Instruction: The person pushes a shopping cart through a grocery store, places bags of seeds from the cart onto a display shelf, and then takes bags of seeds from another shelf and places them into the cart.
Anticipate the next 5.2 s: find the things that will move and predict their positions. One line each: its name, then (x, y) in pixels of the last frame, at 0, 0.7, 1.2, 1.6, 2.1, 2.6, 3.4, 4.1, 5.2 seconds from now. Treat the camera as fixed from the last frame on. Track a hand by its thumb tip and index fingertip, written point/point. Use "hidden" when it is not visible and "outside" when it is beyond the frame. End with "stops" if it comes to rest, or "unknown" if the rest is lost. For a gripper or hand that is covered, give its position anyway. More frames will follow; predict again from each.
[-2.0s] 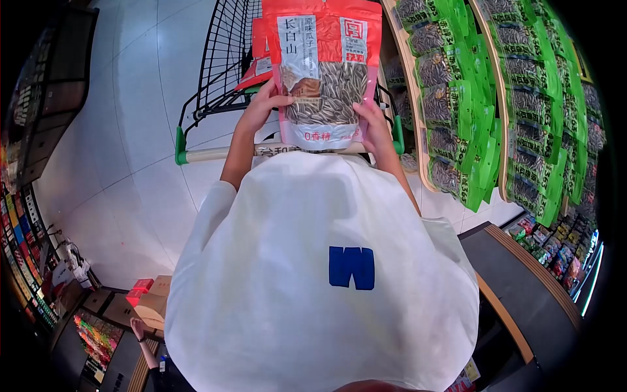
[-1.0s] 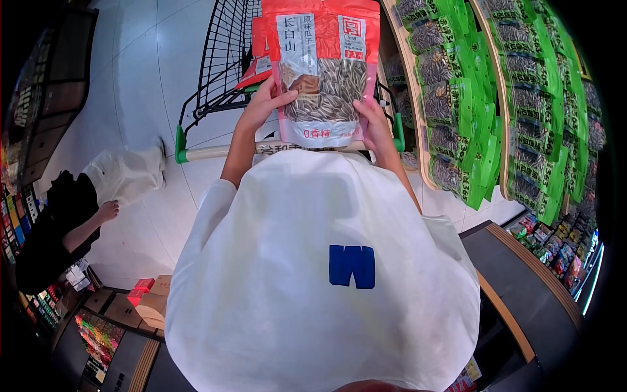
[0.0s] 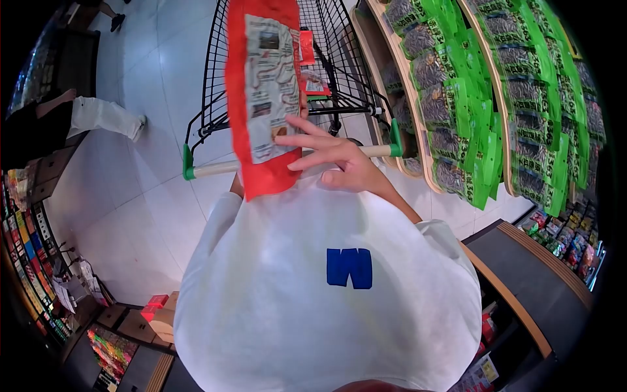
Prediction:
black wire shopping cart with green trim: (318, 73) (318, 73) (318, 73) (318, 73) (318, 73) (318, 73) (318, 73) (318, 73) (268, 75)
red bag of sunflower seeds: (266, 96) (251, 94) (253, 100) (250, 104) (247, 104) (242, 106) (253, 102) (366, 64) (310, 79)
left hand: (265, 89)/(308, 71) (263, 81)/(330, 90) (263, 92)/(330, 82) (273, 99)/(330, 81) (255, 115)/(335, 81) (250, 114)/(334, 84) (273, 90)/(324, 68) (331, 100)/(310, 65) (254, 112)/(250, 107)
right hand: (323, 187)/(293, 168) (330, 144)/(321, 145) (317, 154)/(318, 150) (304, 173)/(324, 165) (304, 179)/(328, 167) (299, 183)/(327, 171) (312, 166)/(323, 151) (416, 94)/(403, 95) (342, 79)/(340, 78)

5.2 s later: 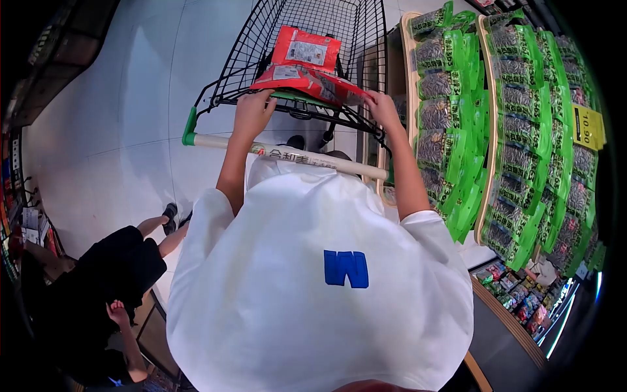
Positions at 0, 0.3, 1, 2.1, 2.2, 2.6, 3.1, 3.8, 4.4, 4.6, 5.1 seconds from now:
black wire shopping cart with green trim: (306, 71) (301, 68) (305, 63) (288, 154) (281, 162) (254, 206) (223, 235) (242, 299) (254, 355) (262, 359) (278, 366)
red bag of sunflower seeds: (335, 87) (332, 76) (289, 344) stops
left hand: (275, 100)/(272, 94) (275, 101)/(274, 100) (281, 110)/(274, 116) (240, 195)/(226, 197) (230, 200)/(217, 202) (194, 218)/(189, 213) (163, 235)/(165, 225) (191, 273)/(201, 264) (244, 334)/(252, 335) (257, 342)/(264, 344) (276, 355)/(282, 357)
right hand: (365, 97)/(362, 96) (359, 77)/(356, 72) (352, 116)/(354, 116) (293, 198)/(301, 196) (280, 204)/(288, 202) (241, 236)/(250, 235) (192, 266)/(196, 263) (188, 285)/(188, 283) (226, 338)/(227, 334) (238, 338)/(240, 340) (255, 348)/(255, 348)

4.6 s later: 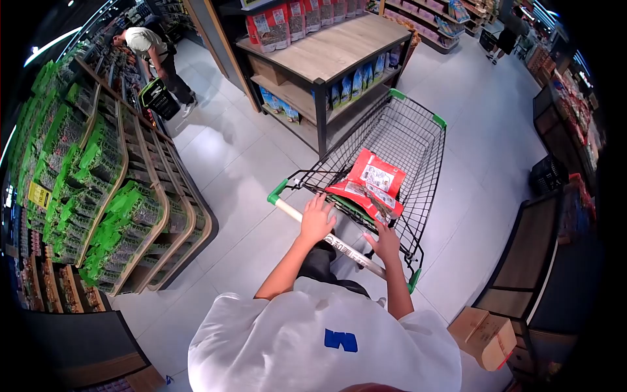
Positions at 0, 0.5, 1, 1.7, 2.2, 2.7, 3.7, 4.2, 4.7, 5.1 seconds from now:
black wire shopping cart with green trim: (374, 176) (407, 117) (410, 94) (429, 70) (434, 64) (440, 67) (445, 59) (455, 41) stops
red bag of sunflower seeds: (353, 194) (353, 194) (353, 194) (353, 194) (353, 194) (399, 119) (409, 89) (406, 69) (390, 66) (402, 75)
left hand: (334, 217)/(333, 203) (378, 150)/(379, 137) (390, 121)/(389, 112) (407, 84)/(405, 81) (410, 73)/(406, 74) (401, 95)/(398, 94) (414, 65)/(413, 65) (432, 14)/(429, 16) outside (406, 19)/(411, 28)
right hand: (365, 236)/(377, 225) (405, 177)/(408, 175) (409, 140)/(413, 139) (426, 101)/(426, 108) (432, 94)/(432, 103) (436, 92)/(437, 99) (439, 86)/(439, 92) (438, 51)/(448, 47) (431, 43)/(424, 41) (439, 47)/(433, 50)

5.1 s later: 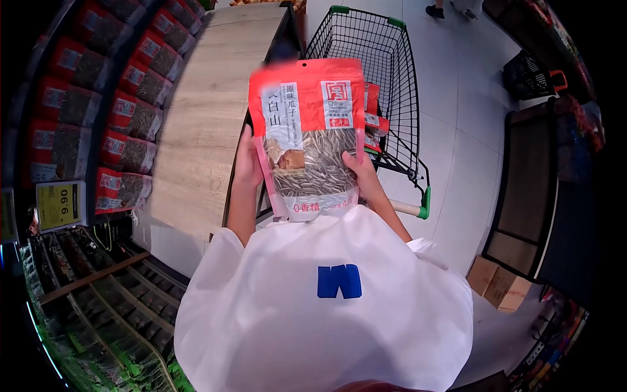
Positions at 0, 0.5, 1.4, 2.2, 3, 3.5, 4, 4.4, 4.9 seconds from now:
left hand: (248, 125)/(273, 119) (293, 169)/(296, 155) (289, 180)/(291, 168) (285, 191)/(288, 177) stops
right hand: (344, 152)/(335, 148) (347, 155)/(339, 149) (347, 160)/(338, 153) (350, 163)/(340, 153) (356, 163)/(345, 153) (352, 166)/(344, 154) stops

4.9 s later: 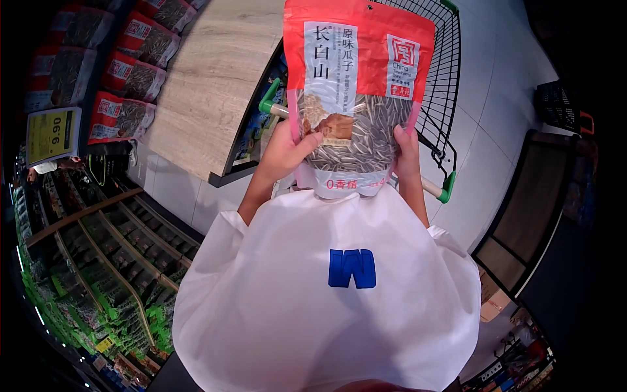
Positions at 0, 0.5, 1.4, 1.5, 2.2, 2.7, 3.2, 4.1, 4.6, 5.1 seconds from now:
black wire shopping cart with green trim: (439, 88) (439, 88) (439, 88) (439, 88) (439, 88) (439, 88) (439, 88) (439, 88) (439, 88) (352, 41)
red bag of sunflower seeds: (355, 97) (354, 99) (365, 96) (366, 96) (365, 96) (366, 98) (367, 98) (368, 85) (272, 78) (166, 104)
left hand: (319, 134)/(326, 118) (307, 135)/(318, 122) (310, 124)/(327, 120) (312, 123)/(329, 120) (312, 121)/(330, 117) (312, 120)/(331, 116) (310, 115)/(332, 114) (302, 101)/(325, 96) (223, 112)/(251, 100) (154, 138)/(167, 128)
right hand: (396, 127)/(386, 112) (395, 126)/(384, 111) (403, 126)/(392, 110) (404, 126)/(393, 111) (402, 128)/(392, 111) (403, 131)/(393, 113) (402, 133)/(395, 114) (395, 133)/(396, 113) (349, 126)/(343, 108) (315, 112)/(320, 104)

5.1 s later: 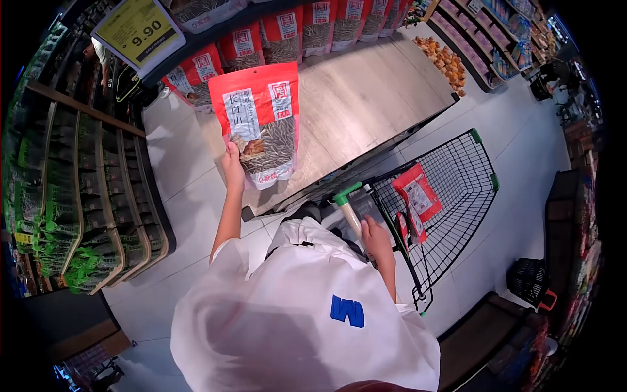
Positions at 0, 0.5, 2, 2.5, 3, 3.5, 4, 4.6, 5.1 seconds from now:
black wire shopping cart with green trim: (431, 206) (412, 170) (436, 204) (451, 228) (463, 242) (463, 240) (456, 238) (452, 235) (450, 235)
red bag of sunflower seeds: (260, 122) (251, 88) (236, 91) (241, 94) (251, 94) (255, 98) stops
left hand: (230, 143)/(243, 141) (221, 104)/(230, 104) (196, 85)/(201, 84) (200, 87)/(205, 85) (252, 71)/(231, 66) (258, 86)/(243, 84) (265, 86)/(252, 84) stops
right hand: (364, 223)/(368, 217) (344, 194)/(347, 202) (348, 202)/(347, 211) (343, 218)/(347, 226) (337, 235)/(350, 231) (340, 234)/(352, 229) (343, 232)/(355, 230) (349, 226)/(360, 223) (353, 224)/(365, 221)

